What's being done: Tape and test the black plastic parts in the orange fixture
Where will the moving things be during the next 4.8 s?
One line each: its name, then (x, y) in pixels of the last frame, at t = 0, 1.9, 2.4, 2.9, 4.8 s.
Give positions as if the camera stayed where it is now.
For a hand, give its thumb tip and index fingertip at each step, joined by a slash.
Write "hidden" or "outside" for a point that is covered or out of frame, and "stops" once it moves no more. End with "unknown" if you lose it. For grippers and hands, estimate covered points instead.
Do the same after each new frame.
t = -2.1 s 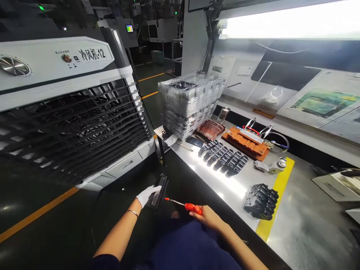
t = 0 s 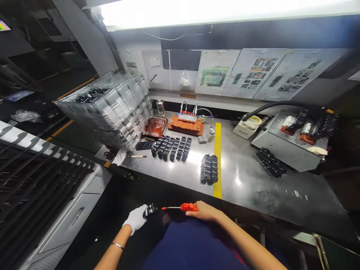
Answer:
red air blow gun: (187, 207) (148, 226) (144, 226) (142, 230) (214, 212)
black plastic part: (150, 211) (197, 163) stops
black plastic part: (186, 149) hidden (114, 227) (110, 225) (193, 169)
right hand: (189, 214)/(199, 217) (146, 233)/(159, 230) (142, 233)/(155, 232) (138, 237)/(151, 235) (214, 217)/(218, 222)

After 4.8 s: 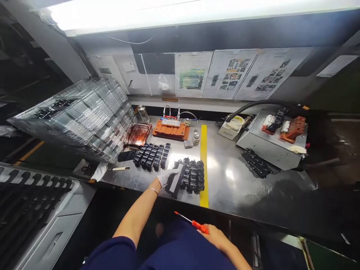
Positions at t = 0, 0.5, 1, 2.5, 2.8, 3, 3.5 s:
red air blow gun: (197, 225) (194, 215) (182, 215) (117, 248) (112, 257) (105, 264) (115, 241)
black plastic part: (176, 178) (177, 169) stops
black plastic part: (165, 156) (166, 151) (165, 172) (86, 259) (77, 255) (92, 245) (90, 252)
left hand: (177, 169)/(179, 170) (175, 159)/(173, 156) (165, 181)/(162, 178) outside/(79, 256) (62, 248)/(71, 247) (80, 239)/(81, 242) (81, 245)/(86, 246)
right hand: (197, 231)/(202, 237) (192, 219)/(197, 221) (181, 221)/(186, 223) (110, 259)/(126, 256) outside/(122, 263) outside/(117, 267) (108, 252)/(124, 247)

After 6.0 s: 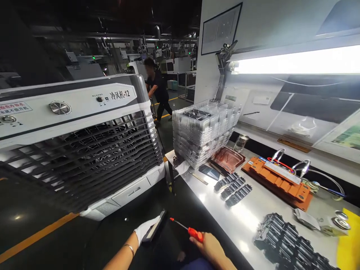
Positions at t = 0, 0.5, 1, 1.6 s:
red air blow gun: (193, 233) (179, 234) (181, 238) (184, 243)
black plastic part: hidden hidden (158, 219) (156, 210)
right hand: (190, 246)/(197, 254) (176, 242)/(186, 250) unknown

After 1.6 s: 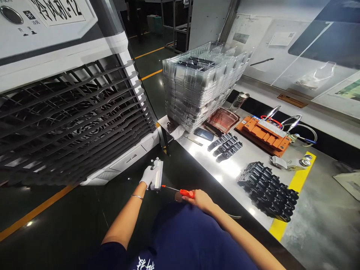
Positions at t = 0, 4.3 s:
black plastic part: (229, 151) (159, 174)

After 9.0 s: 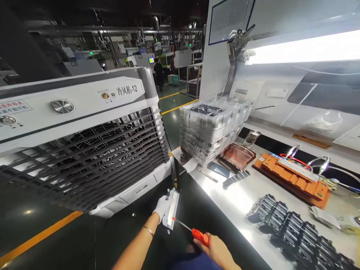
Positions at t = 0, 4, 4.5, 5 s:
red air blow gun: (198, 235) hidden hidden (188, 219)
black plastic part: (236, 178) (155, 203) (160, 202) (169, 199)
left hand: (174, 198)/(172, 199) (158, 194)/(160, 200) (157, 200)/(161, 198) unknown

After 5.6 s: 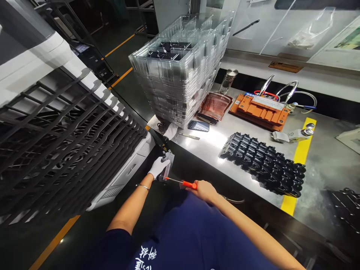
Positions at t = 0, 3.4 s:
red air blow gun: (188, 184) (179, 182)
black plastic part: (166, 166) (223, 142)
left hand: (169, 161)/(167, 161) (173, 186)/(173, 186)
right hand: (187, 188)/(195, 190) (209, 195)/(207, 196)

